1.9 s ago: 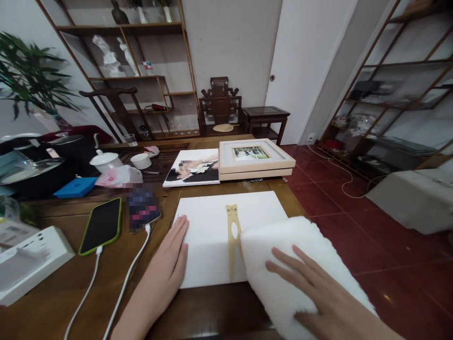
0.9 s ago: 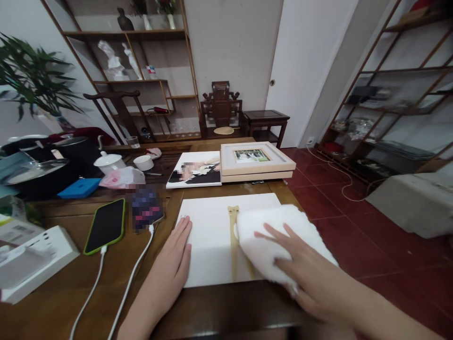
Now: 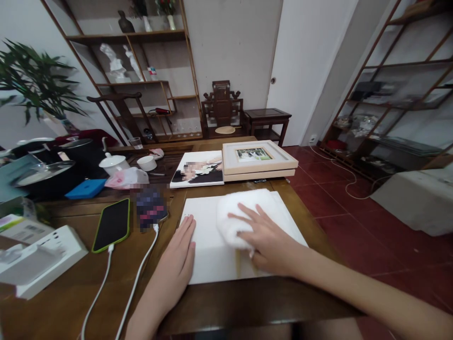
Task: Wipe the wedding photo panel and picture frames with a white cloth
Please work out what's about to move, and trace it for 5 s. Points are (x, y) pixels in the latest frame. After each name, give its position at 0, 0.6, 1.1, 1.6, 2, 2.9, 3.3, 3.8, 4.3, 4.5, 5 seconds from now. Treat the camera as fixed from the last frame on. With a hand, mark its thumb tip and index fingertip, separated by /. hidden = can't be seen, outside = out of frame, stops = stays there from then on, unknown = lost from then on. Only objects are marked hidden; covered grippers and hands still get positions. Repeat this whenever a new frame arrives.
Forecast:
white fluffy cloth: (249, 220) (249, 257) (232, 212) (233, 238) (225, 207) (211, 205) (222, 206) (279, 229) (263, 201) (266, 206) (270, 212)
right hand: (252, 254)/(233, 243) (239, 316)/(231, 302) (220, 240)/(210, 231) (214, 272)/(205, 262) (212, 231)/(202, 221) (199, 225)/(190, 219) (214, 222)/(206, 217) (275, 249)/(257, 240) (257, 218)/(246, 216) (262, 225)/(248, 221) (267, 241)/(255, 236)

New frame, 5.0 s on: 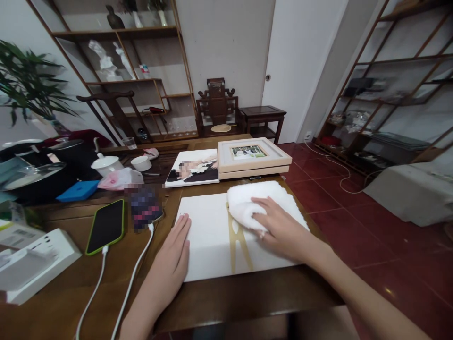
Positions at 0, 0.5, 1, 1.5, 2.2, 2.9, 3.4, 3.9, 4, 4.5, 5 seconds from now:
white fluffy cloth: (263, 208) (271, 219) (269, 215) (275, 232) (239, 208) (232, 225) (226, 243) (227, 216) (223, 229) (222, 205) (234, 271)
right hand: (261, 236)/(249, 232) (266, 245)/(250, 239) (258, 239)/(250, 236) (256, 258)/(245, 254) (212, 212)/(209, 210) unknown

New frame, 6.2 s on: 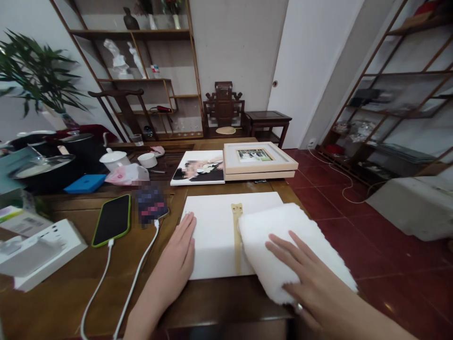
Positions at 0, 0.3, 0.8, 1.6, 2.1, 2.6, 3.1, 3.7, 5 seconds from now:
white fluffy cloth: (292, 252) (271, 213) (303, 274) (296, 255) (265, 193) (304, 276) (257, 199) (263, 216) (229, 231)
right hand: (291, 292)/(279, 288) (274, 240)/(263, 239) (312, 315)/(294, 318) (293, 288)/(278, 284) (255, 201)/(254, 203) (305, 319)/(294, 319) (239, 211)/(234, 206) (248, 236)/(241, 231) (207, 267)/(202, 252)

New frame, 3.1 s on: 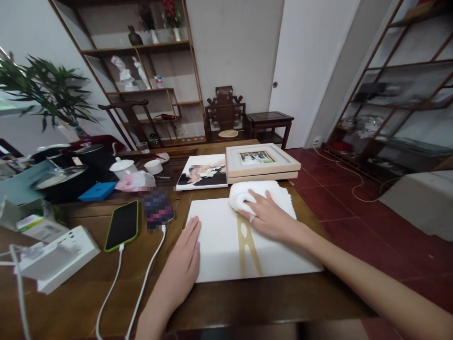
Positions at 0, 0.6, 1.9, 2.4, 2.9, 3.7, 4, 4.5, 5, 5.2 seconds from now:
white fluffy cloth: (260, 201) (266, 219) (233, 234) (230, 206) (238, 205) (253, 243) (272, 201) (313, 271) (274, 200) (291, 232)
right hand: (243, 214)/(238, 209) (252, 239)/(245, 234) (213, 270)/(208, 255) (208, 222)/(207, 218) (215, 215)/(216, 213) (247, 283)/(236, 266) (258, 213)/(254, 209) (329, 318)/(299, 315) (263, 215)/(257, 212) (294, 263)/(281, 260)

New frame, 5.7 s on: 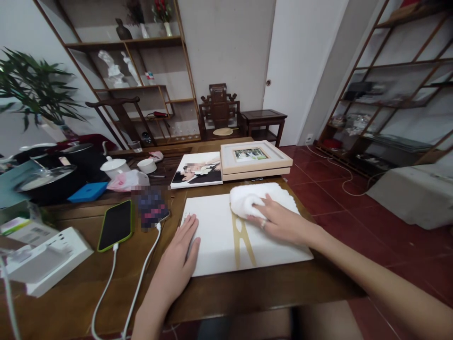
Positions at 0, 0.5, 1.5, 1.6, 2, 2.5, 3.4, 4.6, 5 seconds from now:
white fluffy cloth: (262, 204) (271, 258) (249, 247) (242, 225) (236, 202) (233, 222) (223, 213) (223, 204) (231, 240)
left hand: (199, 239)/(199, 220) (199, 240)/(201, 220) (199, 240)/(200, 221) (199, 240)/(200, 221) (199, 239)/(199, 221) (198, 240)/(200, 220) (194, 240)/(200, 218) (183, 232)/(182, 210) (189, 233)/(192, 218)
right hand: (249, 218)/(243, 216) (259, 307)/(247, 290) (228, 292)/(223, 278) (225, 253)/(220, 244) (216, 223)/(214, 218) (210, 243)/(207, 234) (206, 239)/(204, 232) (203, 225)/(201, 219) (221, 282)/(214, 270)

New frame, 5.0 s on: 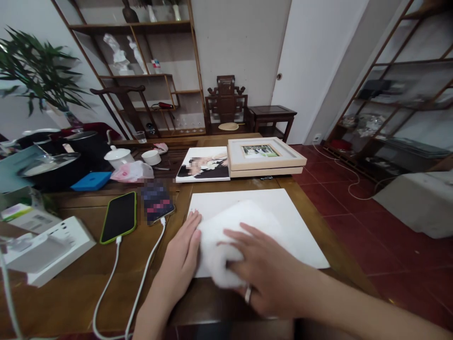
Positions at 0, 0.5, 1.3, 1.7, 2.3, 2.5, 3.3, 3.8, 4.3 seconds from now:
white fluffy cloth: (241, 241) (213, 194) (249, 197) (274, 218) (282, 200) (292, 225) (277, 194) (300, 240) (277, 193)
left hand: (196, 231)/(199, 214) (203, 235)/(205, 218) (200, 235)/(205, 221) (201, 235)/(204, 220) (210, 241)/(213, 222) stops
right hand: (230, 286)/(222, 271) (193, 199)/(194, 204) (242, 204)/(238, 204) (264, 246)/(253, 238) (278, 220)/(264, 215) (285, 253)/(272, 249) (266, 214)/(264, 212) (295, 276)/(283, 274) (266, 206)/(264, 211)

